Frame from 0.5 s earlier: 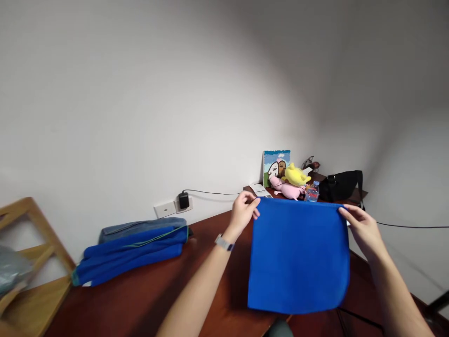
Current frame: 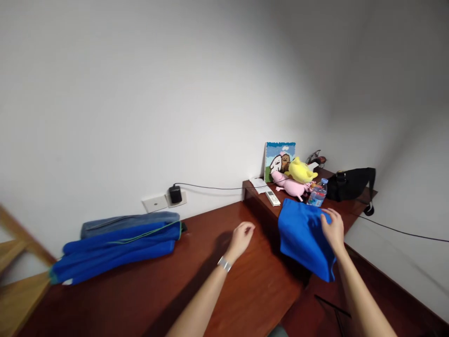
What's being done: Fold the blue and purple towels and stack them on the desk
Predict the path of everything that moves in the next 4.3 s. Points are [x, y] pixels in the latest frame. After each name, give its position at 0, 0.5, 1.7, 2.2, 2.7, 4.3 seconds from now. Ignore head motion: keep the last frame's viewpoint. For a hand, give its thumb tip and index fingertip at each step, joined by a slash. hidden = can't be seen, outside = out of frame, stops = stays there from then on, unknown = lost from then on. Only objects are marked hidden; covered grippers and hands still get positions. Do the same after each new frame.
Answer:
blue towel with green trim: [119, 240] [119, 240] [16, 275] hidden [151, 326] outside
left hand: [254, 227]/[255, 229] outside/[91, 334] outside unknown
right hand: [324, 214]/[323, 211] [189, 293]/[180, 297] [5, 181]/[18, 178] unknown

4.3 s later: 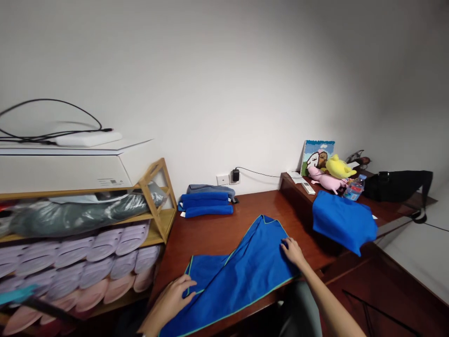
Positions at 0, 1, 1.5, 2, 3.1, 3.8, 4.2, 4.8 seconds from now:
blue towel with green trim: [239, 273] [236, 260] [231, 268] [239, 258] [250, 249] [237, 252] [238, 249] [247, 250]
left hand: [194, 292]/[198, 285] [174, 231]/[175, 229] unknown
right hand: [283, 245]/[281, 241] [291, 212]/[288, 211] [356, 212]/[348, 209] [296, 200]/[294, 202] [231, 228]/[230, 221] [270, 213]/[274, 208] [274, 214]/[277, 209] [226, 235]/[226, 225]

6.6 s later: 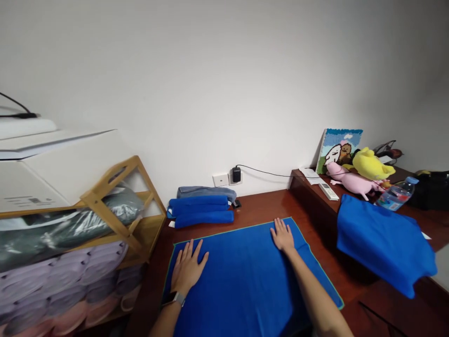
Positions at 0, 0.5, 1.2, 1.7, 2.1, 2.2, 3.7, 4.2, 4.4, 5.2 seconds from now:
left hand: [207, 253]/[200, 240] [216, 258]/[214, 244] [198, 289]/[196, 268] [196, 308]/[193, 283] [227, 311]/[225, 285] [233, 312]/[231, 286] outside/[174, 310] [216, 271]/[214, 254] [188, 277]/[182, 261] [189, 257]/[183, 245]
right hand: [272, 229]/[275, 220] [256, 251]/[257, 236] [289, 256]/[292, 243] [289, 272]/[290, 256] [250, 295]/[251, 271] [239, 306]/[239, 281] [306, 266]/[309, 252] [241, 259]/[244, 244] [273, 251]/[276, 239] [277, 227]/[281, 219]

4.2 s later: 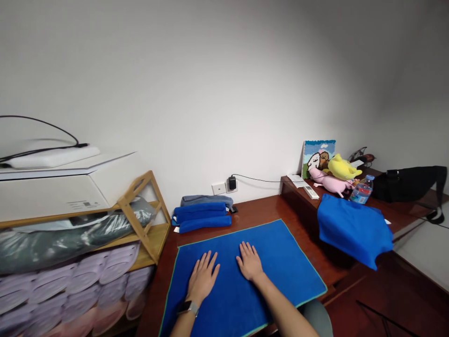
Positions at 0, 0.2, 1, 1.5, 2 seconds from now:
left hand: [217, 265]/[215, 252] [193, 274]/[187, 261] [193, 258]/[187, 249] [194, 256]/[185, 247] [195, 254]/[186, 245]
right hand: [239, 254]/[241, 242] [267, 247]/[270, 237] [270, 227]/[274, 220] [278, 225]/[281, 218] [282, 235]/[285, 228]

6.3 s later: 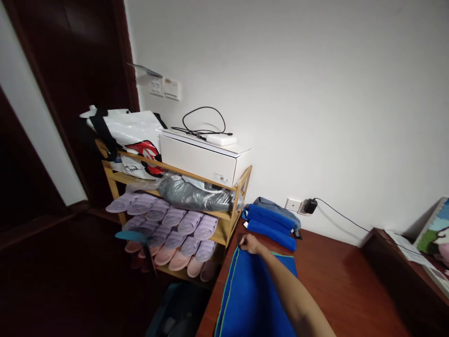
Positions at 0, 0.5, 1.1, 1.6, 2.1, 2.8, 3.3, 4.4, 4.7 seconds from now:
blue towel with green trim: [251, 295] [259, 299] [346, 334] outside outside [308, 318] [310, 319] [309, 311] [307, 308]
right hand: [243, 249]/[240, 247] [267, 238]/[267, 235] [425, 284]/[406, 269] outside outside [347, 278]/[342, 276] [299, 275]/[299, 261] [335, 283]/[336, 272] [328, 276]/[328, 266]

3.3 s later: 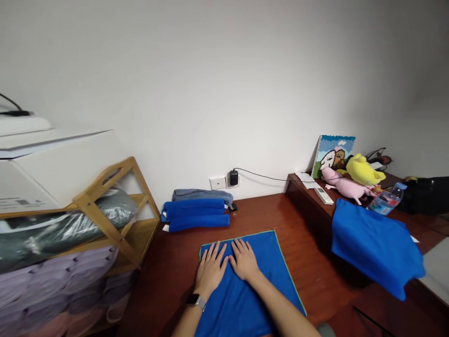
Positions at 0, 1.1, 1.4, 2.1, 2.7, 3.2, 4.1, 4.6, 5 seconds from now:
left hand: [226, 257]/[226, 245] [228, 260]/[223, 245] [226, 255]/[222, 242] [225, 296]/[225, 274] [235, 304]/[234, 280] [229, 309]/[229, 284] [231, 262]/[228, 247] [222, 265]/[214, 249] [233, 297]/[233, 276]
right hand: [232, 254]/[232, 240] [265, 239]/[266, 229] [258, 238]/[260, 228] [256, 281]/[256, 262] [250, 283]/[252, 263] [264, 279]/[267, 261] [238, 254]/[239, 239] [265, 240]/[266, 229] [241, 288]/[242, 267]

